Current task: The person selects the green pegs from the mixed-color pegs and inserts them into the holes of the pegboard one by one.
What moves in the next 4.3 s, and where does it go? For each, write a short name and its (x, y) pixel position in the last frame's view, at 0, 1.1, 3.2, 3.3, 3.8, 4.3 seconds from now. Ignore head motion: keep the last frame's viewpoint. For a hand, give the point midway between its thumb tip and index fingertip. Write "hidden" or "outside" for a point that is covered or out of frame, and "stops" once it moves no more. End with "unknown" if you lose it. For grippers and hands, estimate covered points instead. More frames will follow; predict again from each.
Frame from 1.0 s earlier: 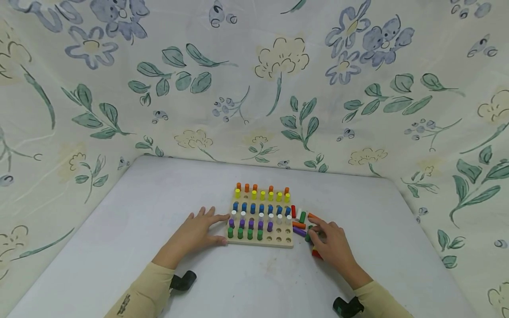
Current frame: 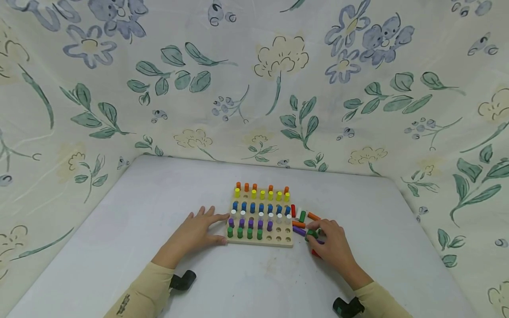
green peg: (312, 232) (308, 233) (288, 235) (287, 235) (281, 234) (275, 234)
right hand: (293, 232) (289, 231) (273, 231) (272, 231) (266, 231) (261, 232)

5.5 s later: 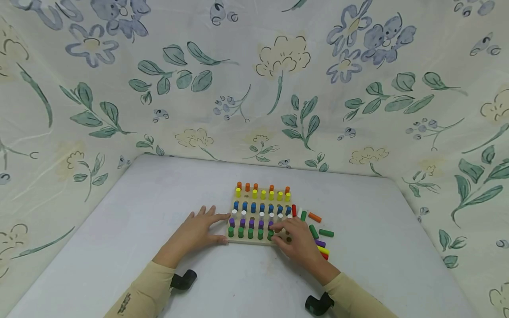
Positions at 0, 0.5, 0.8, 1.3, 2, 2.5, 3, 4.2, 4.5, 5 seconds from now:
right hand: (258, 232) (263, 232) (265, 232) (272, 232) (281, 230) (288, 229) (295, 229) (297, 226) stops

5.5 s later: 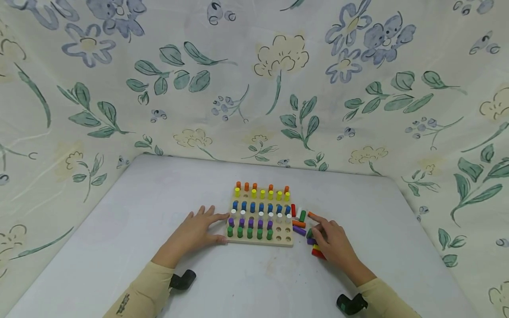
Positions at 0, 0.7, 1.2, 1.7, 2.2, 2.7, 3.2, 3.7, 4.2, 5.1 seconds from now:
green peg: (310, 233) (311, 232) (310, 232) (309, 232) (307, 232) (304, 233) (301, 233) (294, 234) (286, 233) (280, 235)
right hand: (297, 222) (294, 227) (295, 231) (294, 231) (292, 230) (289, 231) (286, 231) (280, 231) (273, 232) (267, 233)

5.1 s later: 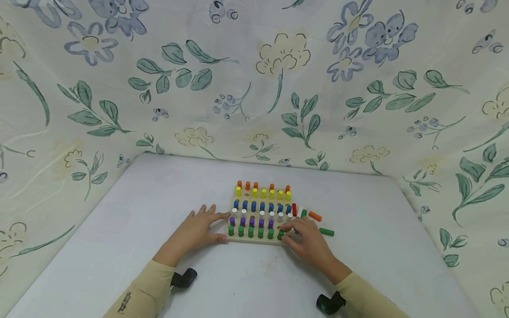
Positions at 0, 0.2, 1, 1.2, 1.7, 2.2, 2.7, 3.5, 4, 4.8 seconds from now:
right hand: (268, 232) (268, 232) (275, 231) (276, 231) (283, 230) (287, 230) (292, 229) (303, 229) (309, 229) (315, 231)

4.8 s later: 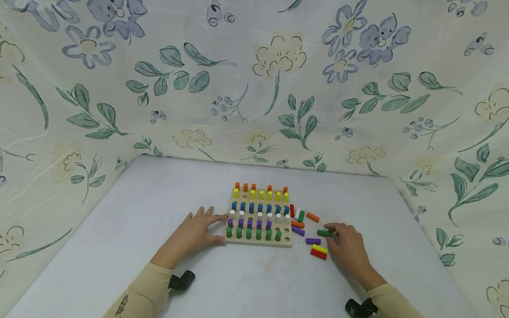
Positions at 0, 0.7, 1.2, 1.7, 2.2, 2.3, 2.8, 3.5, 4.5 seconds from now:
green peg: (324, 233) (322, 231) (320, 232) (318, 230) (319, 231) (319, 231) (318, 230) (313, 230) (305, 232)
right hand: (313, 231) (311, 225) (306, 228) (303, 230) (304, 230) (305, 230) (304, 229) (299, 228) (291, 230)

